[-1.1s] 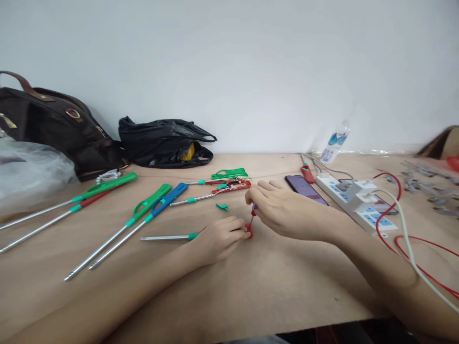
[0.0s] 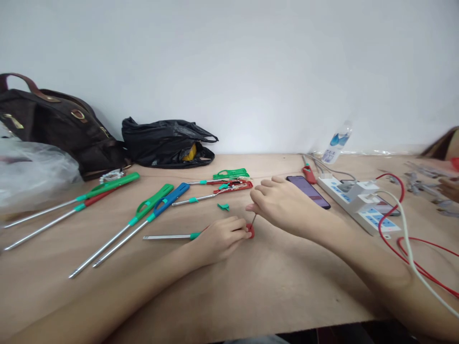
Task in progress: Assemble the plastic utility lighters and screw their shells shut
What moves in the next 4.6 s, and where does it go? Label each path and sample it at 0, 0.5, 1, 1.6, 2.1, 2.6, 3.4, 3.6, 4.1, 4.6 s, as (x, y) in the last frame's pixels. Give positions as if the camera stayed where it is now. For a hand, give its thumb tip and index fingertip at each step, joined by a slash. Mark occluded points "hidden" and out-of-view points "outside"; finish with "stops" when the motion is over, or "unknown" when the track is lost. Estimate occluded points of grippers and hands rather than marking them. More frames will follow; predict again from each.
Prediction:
small purple-handled screwdriver: (257, 211) hidden hidden hidden (250, 210) (250, 210) hidden hidden (276, 187) (272, 189)
assembled red utility lighter: (202, 234) (201, 235) (201, 235) (201, 235) (201, 234) (200, 236) (201, 233) (202, 233) (196, 242) (156, 211)
left hand: (245, 236)/(251, 241) (246, 236)/(251, 241) (245, 237)/(252, 241) (245, 236)/(251, 242) (245, 236)/(252, 241) (247, 236)/(252, 242) (246, 235)/(250, 241) (245, 235)/(250, 240) (236, 237)/(248, 237) (192, 188)/(201, 184)
right hand: (250, 205)/(255, 204) (249, 205)/(252, 208) (250, 208)/(246, 211) (258, 205)/(253, 212) (256, 205)/(254, 207) (248, 208)/(258, 206) (251, 198)/(255, 201) (252, 191)/(257, 196) (277, 186)/(278, 184) (274, 192)/(275, 190)

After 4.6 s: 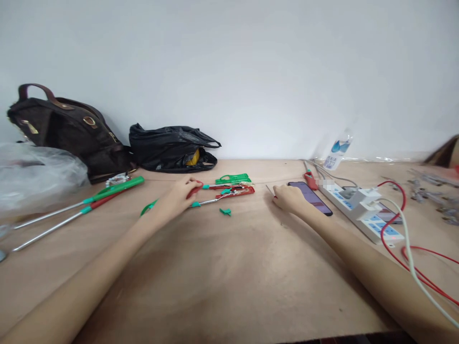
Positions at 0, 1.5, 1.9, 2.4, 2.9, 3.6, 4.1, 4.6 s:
assembled red utility lighter: (162, 214) (146, 217) stops
red shell half with green switch: (235, 193) (240, 205) (242, 212) (241, 207) stops
plain red shell half: (232, 187) (232, 187) (232, 187) (230, 190) (236, 182) (238, 224) (242, 233) (242, 233)
metal lighter barrel with wired igniter: (208, 202) (215, 200) (217, 205) (215, 204) (214, 206) (213, 207) (213, 209) (216, 205)
left hand: (196, 192)/(204, 188) (209, 202)/(216, 202) (210, 207)/(218, 207) stops
right hand: (277, 197)/(277, 195) (269, 205)/(258, 206) (269, 213)/(262, 213) (247, 190)/(244, 192) (253, 175)/(248, 176) (263, 215)/(262, 218) (257, 204)/(253, 207) (252, 201)/(248, 203)

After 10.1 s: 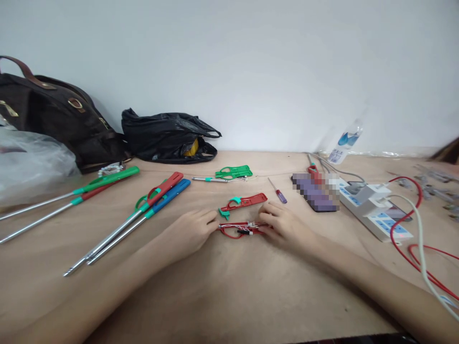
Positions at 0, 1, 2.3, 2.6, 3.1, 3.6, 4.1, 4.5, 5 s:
left hand: (210, 227)/(215, 231) (221, 226)/(224, 229) (234, 224)/(239, 229) (235, 223)/(240, 229) (235, 222)/(239, 230) (227, 221)/(234, 225) (229, 222)/(234, 230) (232, 233)/(233, 235) (227, 226)/(233, 234)
right hand: (259, 225)/(256, 227) (251, 230)/(251, 233) (250, 231)/(249, 233) (249, 230)/(244, 231) (244, 235)/(244, 232) (247, 232)/(244, 232) (247, 230)/(246, 234) (249, 228)/(252, 234) (251, 230)/(251, 233)

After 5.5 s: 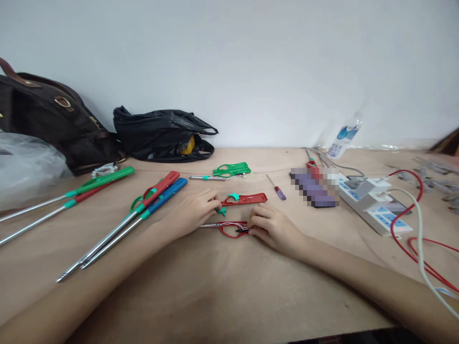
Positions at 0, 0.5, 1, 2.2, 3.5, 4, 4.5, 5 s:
metal lighter barrel with wired igniter: (209, 226) (209, 225) (208, 225) (208, 225) (205, 231) (202, 238) stops
small green plastic trigger: (222, 210) (221, 211) (225, 244) (236, 232) stops
left hand: (218, 207)/(218, 214) (219, 210)/(220, 214) (227, 238)/(227, 245) (231, 232)/(236, 231) (231, 237)/(235, 236) (229, 226)/(231, 233) stops

